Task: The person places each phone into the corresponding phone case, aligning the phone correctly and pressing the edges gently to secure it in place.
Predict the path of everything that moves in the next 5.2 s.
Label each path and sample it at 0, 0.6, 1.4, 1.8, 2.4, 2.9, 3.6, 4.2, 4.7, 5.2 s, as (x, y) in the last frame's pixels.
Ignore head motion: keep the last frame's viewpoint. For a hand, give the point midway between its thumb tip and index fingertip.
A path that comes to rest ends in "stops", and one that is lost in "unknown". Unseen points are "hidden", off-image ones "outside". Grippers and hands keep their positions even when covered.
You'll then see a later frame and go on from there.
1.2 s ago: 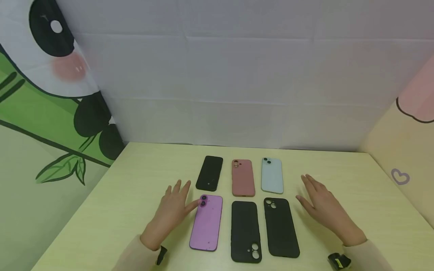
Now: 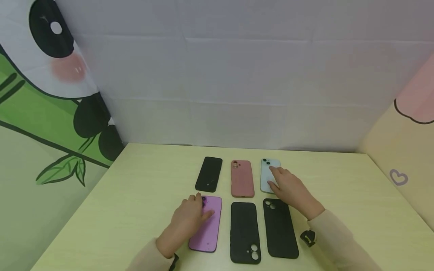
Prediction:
purple phone: (207, 225) (207, 225) (207, 225) (207, 225) (215, 221) (215, 222) (215, 221) (213, 222) stops
left hand: (200, 203) (203, 210) (205, 219) (205, 219) (204, 216) (204, 214) (205, 213) (204, 210) (200, 209) (197, 204)
right hand: (263, 174) (247, 171) (239, 179) (236, 185) (233, 184) (231, 180) (234, 180) (237, 182) (242, 174) (241, 172)

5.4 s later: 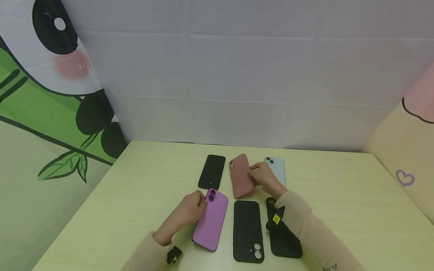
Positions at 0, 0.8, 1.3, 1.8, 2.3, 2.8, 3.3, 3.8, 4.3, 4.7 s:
purple phone: (210, 220) (211, 216) (211, 210) (213, 200) (217, 190) (218, 183) (219, 184) (219, 186) (220, 188) (222, 189)
pink phone case: (241, 176) (245, 176) (247, 174) (245, 177) (242, 180) (240, 183) (239, 183) (237, 184) stops
left hand: (200, 201) (198, 197) (197, 193) (197, 185) (199, 179) (203, 171) (206, 172) (209, 173) (212, 173) (213, 172)
right hand: (243, 171) (247, 172) (250, 172) (249, 175) (246, 178) (244, 180) (243, 180) (240, 182) stops

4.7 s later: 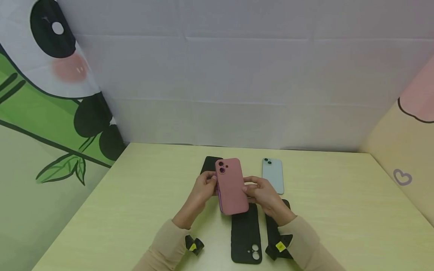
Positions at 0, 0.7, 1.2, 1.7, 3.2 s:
pink phone case: (232, 187) (229, 189) (225, 194) (226, 201) (248, 180)
left hand: (211, 174) (211, 176) (208, 180) (212, 184) (228, 192)
right hand: (236, 184) (233, 188) (228, 194) (231, 188) (255, 163)

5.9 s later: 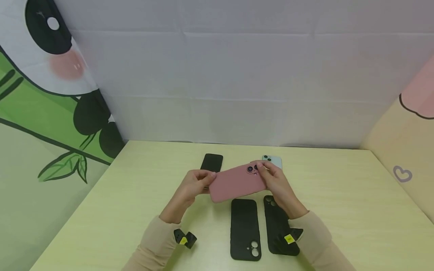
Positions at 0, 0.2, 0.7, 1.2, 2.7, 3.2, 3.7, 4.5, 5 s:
pink phone case: (238, 182) (241, 178) (247, 172) (251, 163) (241, 178) (244, 179) (243, 171) (239, 177) (237, 182)
left hand: (211, 176) (214, 172) (221, 166) (226, 173) (219, 180) (225, 185) (228, 179) (226, 181) (223, 190)
right hand: (249, 163) (251, 160) (257, 155) (264, 151) (254, 166) (255, 162) (249, 170) (241, 184) (238, 191)

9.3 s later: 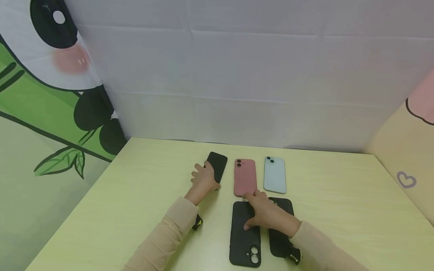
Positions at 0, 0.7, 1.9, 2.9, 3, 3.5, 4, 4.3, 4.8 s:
black phone: (216, 167) (216, 171) (212, 180) (209, 182) (209, 182) (215, 183) (219, 187) (220, 189) (219, 197)
black phone case: (245, 234) (244, 234) (236, 244) (232, 244) (233, 242) (233, 229) (236, 216) stops
left hand: (207, 173) (208, 177) (196, 179) (194, 179) (194, 179) (200, 180) (205, 186) (208, 189) (209, 198)
right hand: (236, 212) (239, 209) (237, 210) (235, 213) (236, 212) (242, 202) (248, 192) stops

